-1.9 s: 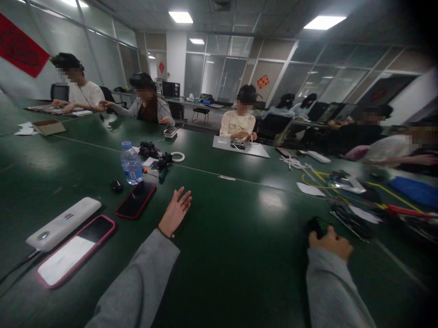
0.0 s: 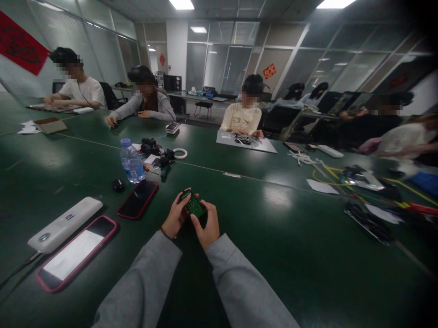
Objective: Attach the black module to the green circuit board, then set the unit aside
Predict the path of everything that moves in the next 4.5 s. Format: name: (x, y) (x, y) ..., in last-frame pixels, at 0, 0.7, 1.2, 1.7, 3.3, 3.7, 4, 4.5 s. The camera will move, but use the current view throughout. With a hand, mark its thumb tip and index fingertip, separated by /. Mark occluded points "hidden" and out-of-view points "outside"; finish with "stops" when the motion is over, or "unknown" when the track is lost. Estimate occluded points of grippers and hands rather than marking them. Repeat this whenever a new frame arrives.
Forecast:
green circuit board: (194, 205) hidden hidden hidden (186, 208) (189, 209) (189, 207) (203, 204)
black module casing: (196, 211) (198, 204) (190, 213) (193, 210) hidden (388, 277) stops
left hand: (190, 197)/(190, 189) (188, 194)/(198, 195) (181, 194)/(194, 193) unknown
right hand: (194, 216)/(202, 202) (202, 215)/(206, 200) (187, 221)/(198, 201) (197, 216)/(202, 200) unknown

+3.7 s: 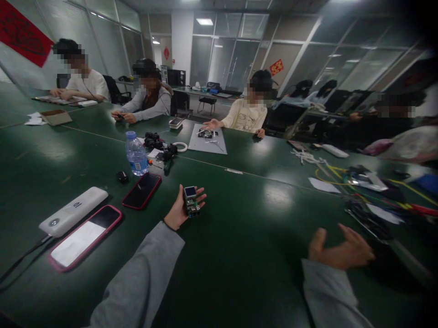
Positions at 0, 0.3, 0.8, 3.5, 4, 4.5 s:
green circuit board: (192, 201) (192, 198) (205, 196) hidden hidden hidden
black module casing: (385, 267) (385, 267) (385, 267) (385, 267) (385, 267) (355, 241)
right hand: (301, 225)/(319, 217) (190, 220)/(188, 206) (202, 204)/(210, 189) unknown

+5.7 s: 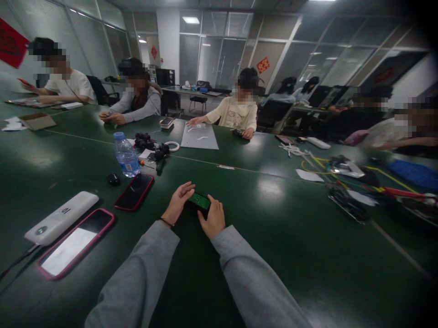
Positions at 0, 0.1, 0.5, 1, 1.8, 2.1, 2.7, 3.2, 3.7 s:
black module casing: (198, 206) (199, 206) (200, 201) (201, 204) (201, 198) (200, 200) (201, 204) (200, 201) (190, 201)
left hand: (192, 191)/(191, 183) (195, 195)/(193, 183) (195, 194)/(195, 185) (192, 191)/(194, 184) (196, 192)/(198, 190) (193, 191)/(196, 188) (192, 190)/(194, 186) (192, 190)/(194, 185) (182, 186)/(196, 187)
right hand: (201, 211)/(209, 196) (202, 211)/(207, 196) (202, 209)/(206, 196) (200, 209)/(204, 199) (205, 207)/(207, 200) (201, 208)/(204, 203) (198, 211)/(205, 198) (201, 204)/(204, 195) (190, 214)/(190, 195)

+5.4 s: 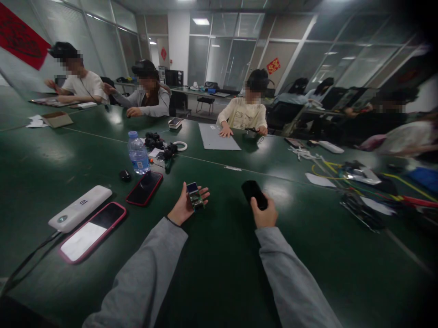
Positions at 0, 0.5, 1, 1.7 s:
green circuit board: (194, 195) (194, 194) (195, 195) (202, 188)
black module casing: (254, 195) (291, 209) (345, 230) (345, 230)

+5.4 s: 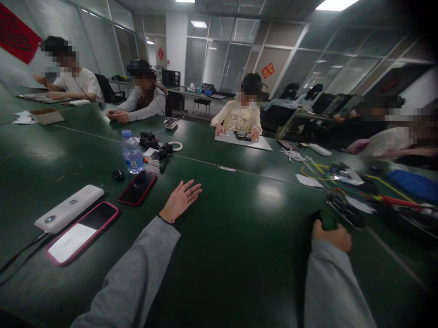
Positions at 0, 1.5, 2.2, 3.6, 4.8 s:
green circuit board: (327, 220) (196, 203) (196, 202) hidden hidden
black module casing: (321, 223) (196, 206) (196, 205) (205, 196) (195, 194)
left hand: (183, 182)/(194, 181) (194, 194)/(193, 184) (193, 194)/(192, 183) (200, 198)/(201, 191) (186, 185)/(200, 189)
right hand: (316, 220)/(335, 222) (192, 211)/(198, 199) (192, 210)/(198, 198) (211, 195)/(203, 195) (193, 202)/(202, 189)

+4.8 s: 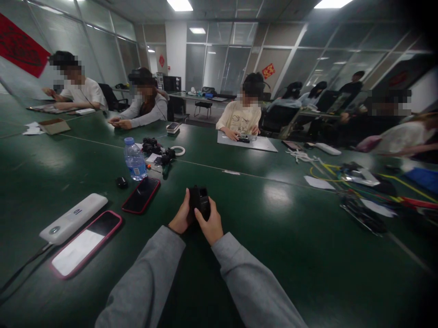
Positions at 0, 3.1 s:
black module casing: (199, 203) (374, 250)

